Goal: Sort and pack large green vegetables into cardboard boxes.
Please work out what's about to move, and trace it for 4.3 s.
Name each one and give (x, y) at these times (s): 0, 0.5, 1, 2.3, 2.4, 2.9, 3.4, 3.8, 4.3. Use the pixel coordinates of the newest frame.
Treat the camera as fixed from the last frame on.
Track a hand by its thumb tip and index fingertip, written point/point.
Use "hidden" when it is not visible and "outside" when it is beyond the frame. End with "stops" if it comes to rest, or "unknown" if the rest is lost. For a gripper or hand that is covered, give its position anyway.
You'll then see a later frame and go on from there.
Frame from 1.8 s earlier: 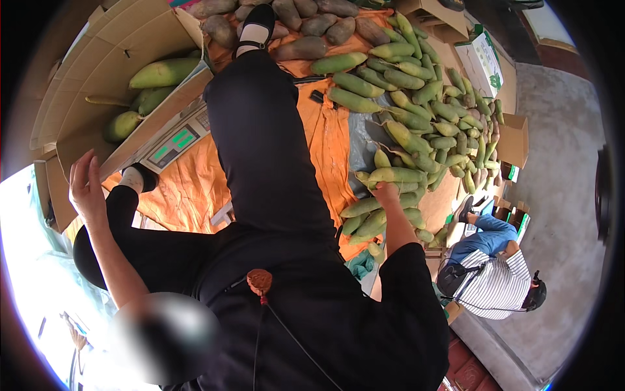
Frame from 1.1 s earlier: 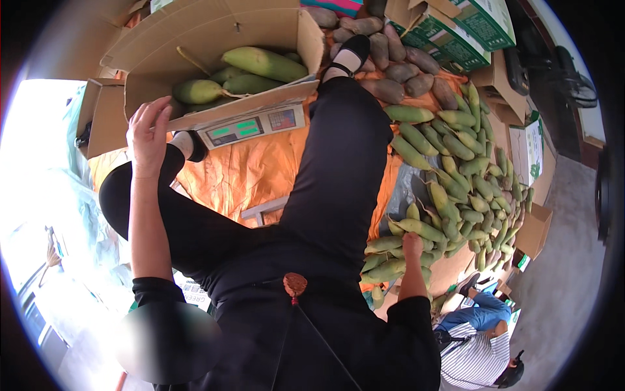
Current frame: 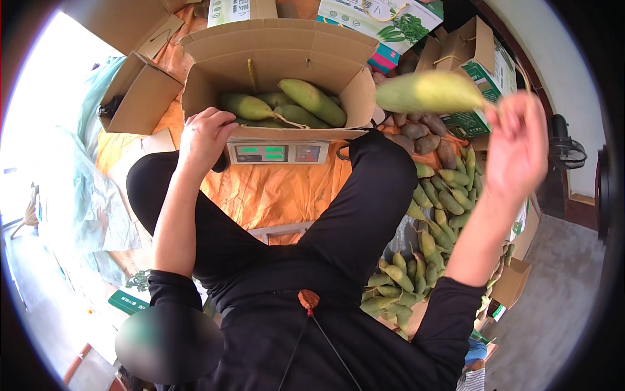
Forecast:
open cardboard box with green print: (278, 86) (278, 86) (278, 86) (278, 92) (280, 90) (240, 72) (120, 157) (155, 256) (156, 270)
large green radish: (428, 93) (262, 69) (284, 97) (284, 97) (285, 96) (252, 79) (125, 152) (157, 251) (160, 259)
left hand: (234, 124)/(232, 118) (231, 119)/(228, 115) (222, 109)/(220, 102) (202, 100)/(187, 107) (205, 98)/(192, 104) (166, 98)/(161, 100) (87, 205)/(90, 207) (119, 268)/(119, 271) (118, 289)/(109, 290)
right hand: (535, 104)/(519, 116) (278, 30)/(274, 48) (372, 76)/(368, 77) (364, 100)/(375, 104) (369, 99)/(378, 103) (342, 62)/(350, 70) (164, 106)/(185, 102) (195, 252)/(203, 246) (147, 246)/(151, 247)

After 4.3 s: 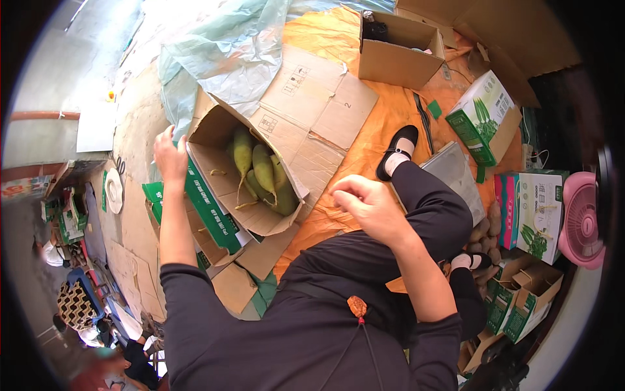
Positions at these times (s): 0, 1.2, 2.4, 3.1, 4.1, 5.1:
open cardboard box with green print: (533, 298) (533, 298) (533, 298) (533, 298) (538, 305) (528, 325)
left hand: (186, 139)/(176, 127) (231, 251)/(228, 246) (252, 222)/(249, 217) (412, 171)/(411, 163) (475, 211)/(475, 207) (486, 256)/(489, 252)
right hand: (337, 196)/(333, 196) (517, 258)/(514, 252) (499, 301)/(498, 296) (503, 294)/(502, 293) (520, 306)/(519, 306) (543, 356)/(543, 353)

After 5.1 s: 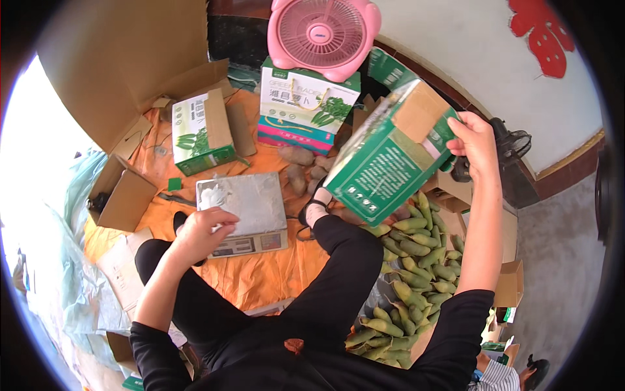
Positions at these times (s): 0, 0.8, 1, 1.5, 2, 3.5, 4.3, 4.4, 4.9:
open cardboard box with green print: (393, 152) (235, 176) (221, 182) (224, 182) (244, 196) (237, 191) (235, 196) (238, 193) (244, 195)
large green radish: hidden (403, 289) (403, 289) (403, 289) (403, 289) (341, 170) hidden hidden hidden
left hand: (233, 230)/(235, 223) (182, 232)/(187, 222) (173, 229)/(168, 225) (241, 219)/(232, 190) (217, 222)/(217, 212) (226, 225)/(224, 220) (222, 224)/(220, 217) (220, 224)/(217, 217) (217, 225)/(214, 216)
right hand: (451, 120)/(449, 119) (208, 259)/(205, 229) (221, 264)/(213, 245) (364, 202)/(363, 192) (375, 304)/(377, 302) (404, 150)/(399, 173) (278, 178)/(277, 176) (324, 178)/(320, 176) (361, 306)/(364, 305)

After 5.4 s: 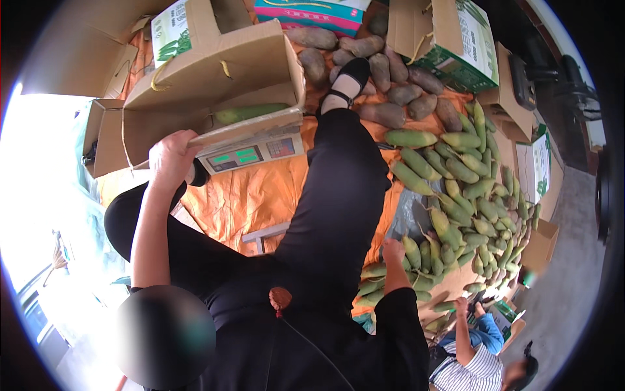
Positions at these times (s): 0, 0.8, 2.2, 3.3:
large green radish: (411, 252) (426, 180) (239, 117) (239, 117)
large green radish: (441, 225) (441, 225) (441, 225) (417, 204)
right hand: (385, 244)/(387, 244) (480, 199)/(476, 196) (414, 207)/(413, 209) (438, 202)/(431, 210)

